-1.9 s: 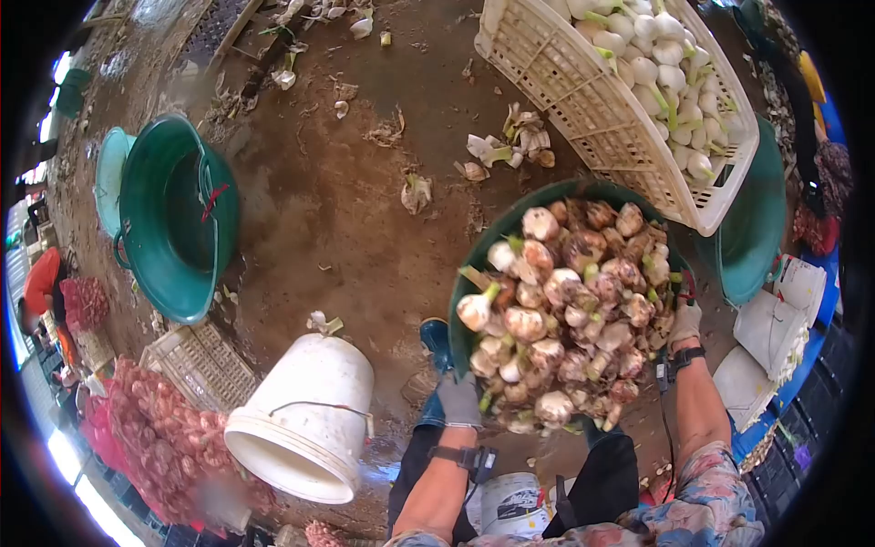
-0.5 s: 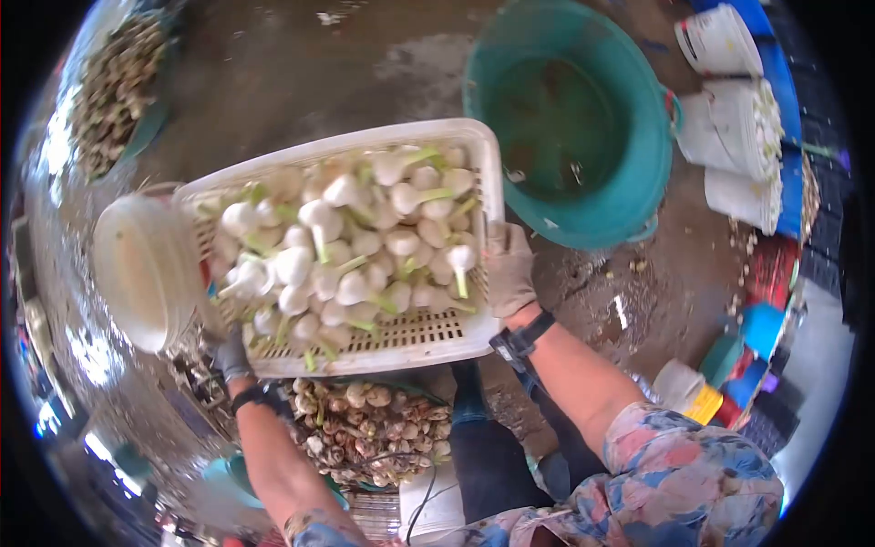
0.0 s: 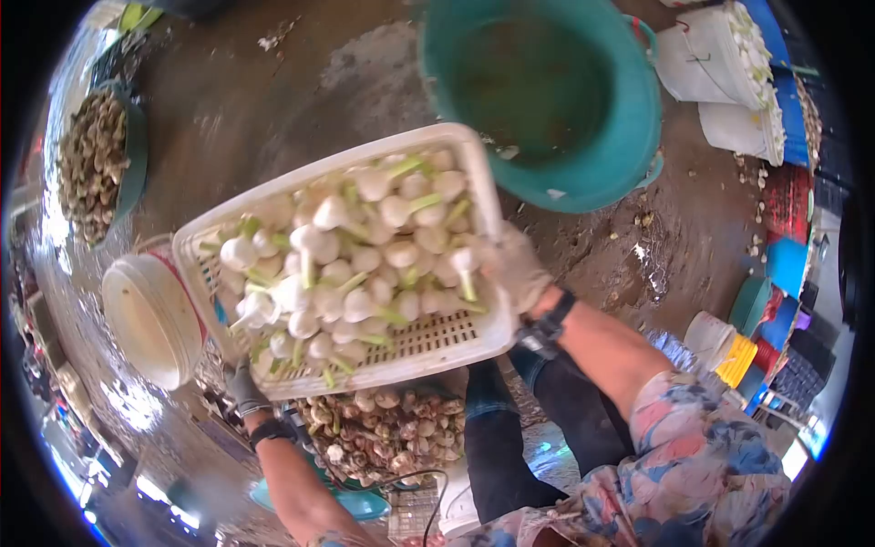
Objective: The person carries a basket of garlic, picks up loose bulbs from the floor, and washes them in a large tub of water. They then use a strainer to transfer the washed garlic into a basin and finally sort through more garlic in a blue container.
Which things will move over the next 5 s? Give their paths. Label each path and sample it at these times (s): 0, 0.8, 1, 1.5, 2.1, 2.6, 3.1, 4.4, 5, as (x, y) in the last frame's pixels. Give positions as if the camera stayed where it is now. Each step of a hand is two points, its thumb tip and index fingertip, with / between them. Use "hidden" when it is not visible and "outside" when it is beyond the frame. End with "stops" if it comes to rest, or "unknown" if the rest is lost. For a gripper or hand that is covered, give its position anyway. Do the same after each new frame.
white plastic basket of peeled garlic: (349, 263) (421, 264) (442, 250) (464, 266) (542, 297) (711, 334) (778, 348) (752, 379) (764, 368)
left hand: (242, 355)/(235, 350) (437, 204)/(428, 187) (433, 192)/(417, 189) (464, 215)/(448, 215) (568, 283)/(541, 279) unknown
right hand: (476, 240)/(477, 243) (553, 223)/(557, 228) (570, 223)/(568, 225) (573, 265)/(573, 266) (623, 299)/(617, 302) unknown

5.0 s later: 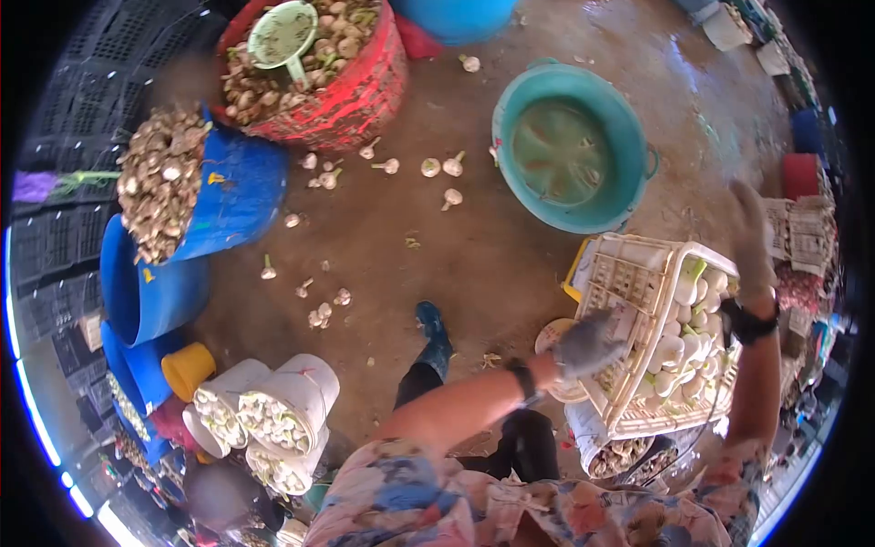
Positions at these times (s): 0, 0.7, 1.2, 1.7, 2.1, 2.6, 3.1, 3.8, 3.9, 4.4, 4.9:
teal plastic basin with handles: (569, 148) (566, 143) (554, 124) (400, 227) (361, 234) (361, 218) (355, 226) stops
garlic bulb with green stem: (453, 165) (453, 165) (453, 165) (453, 165) (453, 165) (448, 165) (342, 210) (345, 234) stops
round garlic bulb: (431, 167) (431, 167) (431, 167) (431, 167) (431, 167) (431, 167) (430, 171) (321, 226) (321, 226) (321, 226) hidden
pale garlic bulb: (453, 197) (453, 197) (453, 197) (453, 197) (453, 197) (453, 197) (453, 197) (453, 197) (453, 197) (435, 138) hidden
left hand: (619, 339)/(613, 317) (407, 285)/(407, 288) (536, 160)/(507, 136) (331, 315)/(327, 300) (296, 288)/(291, 283) (297, 264)/(285, 264) (232, 114)/(232, 103) (246, 125)/(246, 126) (248, 123)/(247, 124) (268, 114)/(259, 119) (263, 109)/(254, 115)
right hand: (734, 204)/(738, 183) (492, 135)/(502, 137) (522, 132)/(530, 139) (498, 164)/(512, 142) (430, 234)/(448, 224) (443, 169)/(449, 157) (425, 167)/(427, 164) (467, 161)/(469, 157) (461, 172)/(463, 163) (414, 152)/(425, 140) (300, 58)/(303, 67)

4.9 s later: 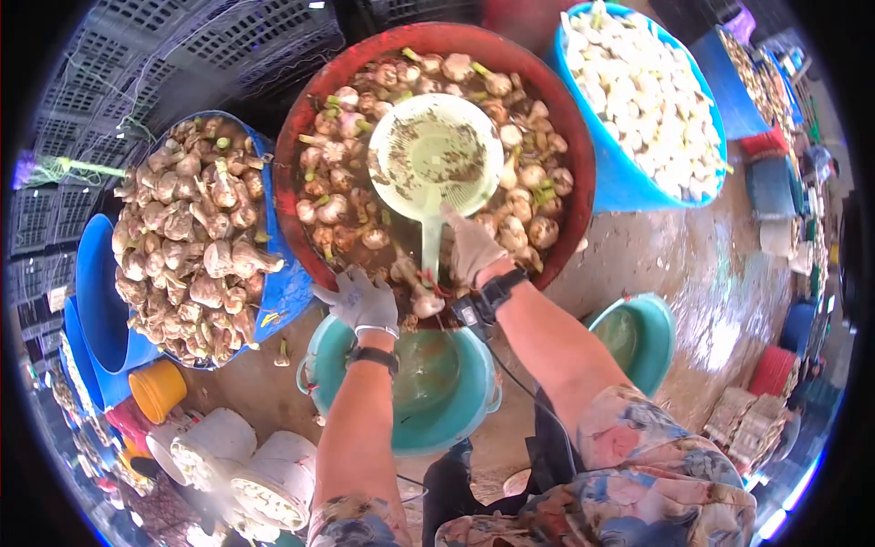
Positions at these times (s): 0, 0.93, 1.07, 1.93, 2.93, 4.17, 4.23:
pale green plastic strainer: (435, 157) (476, 122) (482, 124) (467, 137) (430, 58) (415, 189) (388, 232)
left hand: (373, 277)/(353, 271) (487, 244)/(437, 243) (482, 225)/(457, 237) (453, 158)/(395, 157) (347, 180)/(313, 212) (331, 270)/(334, 263) (326, 362)/(328, 343)
right hand: (447, 218)/(441, 226) (495, 148)/(500, 150) (497, 154)/(500, 161) (531, 201)/(511, 197) (470, 65)/(478, 31) (480, 229)/(467, 230) (450, 268)/(428, 257)

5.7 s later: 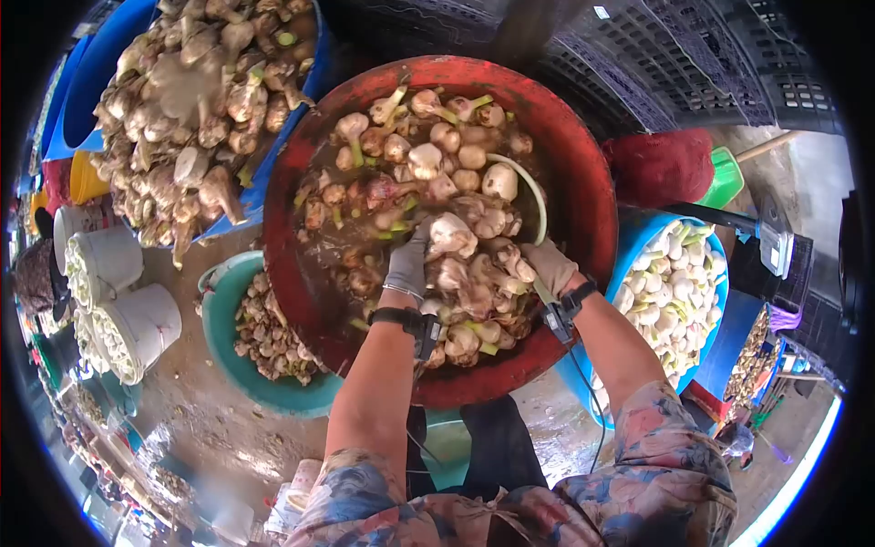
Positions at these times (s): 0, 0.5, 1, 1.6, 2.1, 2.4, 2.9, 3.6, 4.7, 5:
pale green plastic strainer: (499, 219) (419, 265) (220, 361) (503, 136) (499, 190) (508, 227) (272, 348) (531, 198) (473, 267) (305, 340)
left hand: (426, 215)/(431, 219) (336, 364)/(292, 300) (205, 435)/(203, 418) (397, 171)/(353, 162) (454, 179)/(437, 172) (491, 250)/(445, 200) (255, 486)/(242, 433) (387, 282)/(368, 287) (393, 294)/(370, 275) (239, 411)/(241, 382)
right hand: (515, 260)/(511, 254) (458, 367)/(440, 337) (304, 344)/(289, 303) (516, 182)/(538, 166) (501, 236)/(502, 240) (514, 270)/(505, 275) (354, 401)/(333, 370) (554, 244)/(578, 226) (495, 335)/(484, 327) (365, 414)/(350, 384)

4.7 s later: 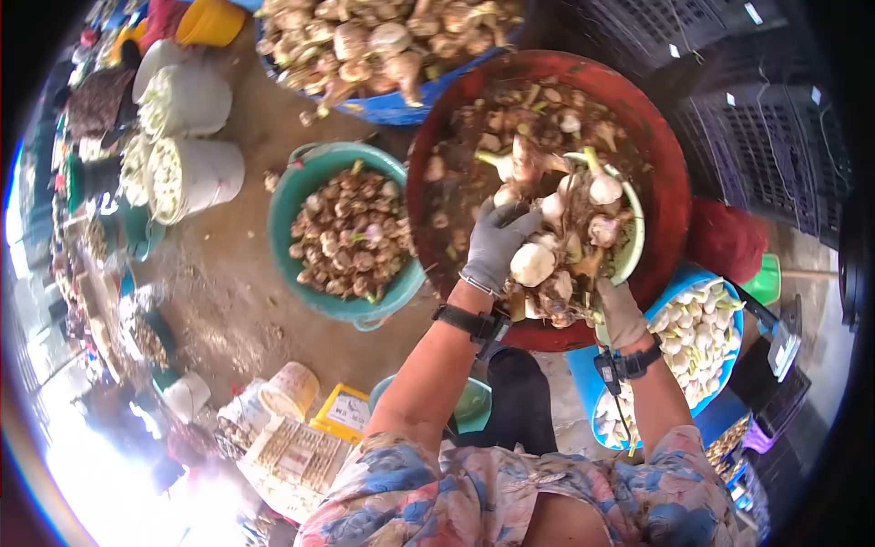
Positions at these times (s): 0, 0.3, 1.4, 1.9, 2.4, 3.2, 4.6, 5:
pale green plastic strainer: (591, 226) (465, 211) (598, 168) (593, 198) (472, 197) (630, 193) (412, 189) (452, 156)
left hand: (534, 215)/(507, 198) (357, 251)/(365, 229) (530, 126)/(505, 116) (549, 174)/(546, 163) (358, 227)/(359, 191) (490, 188)/(452, 185) (329, 252)/(322, 220) (308, 251)/(304, 238)
right hand: (587, 283)/(576, 277) (481, 296)/(485, 263) (587, 219)/(585, 206) (579, 246)/(578, 253) (492, 276)/(490, 255) (625, 235)/(653, 233) (429, 280)/(429, 248) (497, 213)/(515, 185)

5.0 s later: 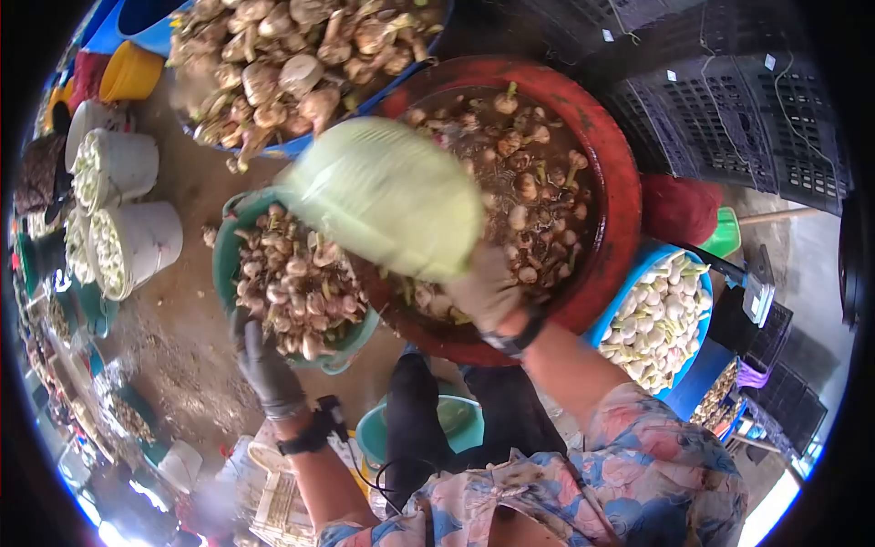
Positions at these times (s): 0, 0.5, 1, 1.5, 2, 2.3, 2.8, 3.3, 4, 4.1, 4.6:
pale green plastic strainer: (383, 196) (544, 186) (514, 230) (488, 225) (271, 283) (544, 132) (518, 177) (524, 218) (279, 280) (271, 271) (574, 192)
left hand: (256, 324)/(250, 308) (428, 174)/(412, 177) (476, 185)/(479, 192) (419, 250)/(427, 233) (240, 374)/(238, 365) (402, 204)/(388, 185) (468, 157)/(457, 169) (493, 191)/(472, 183) (239, 350)/(245, 326) (240, 351)/(243, 336) (425, 213)/(399, 216)
right hand: (442, 248)/(456, 213) (540, 219)/(551, 213) (519, 252)/(517, 248) (511, 281)/(499, 290) (347, 284)/(347, 235) (555, 186)/(566, 181) (514, 210)/(514, 208) (521, 252)/(510, 266) (351, 297)/(349, 255) (342, 278)/(344, 229) (577, 232)/(596, 229)

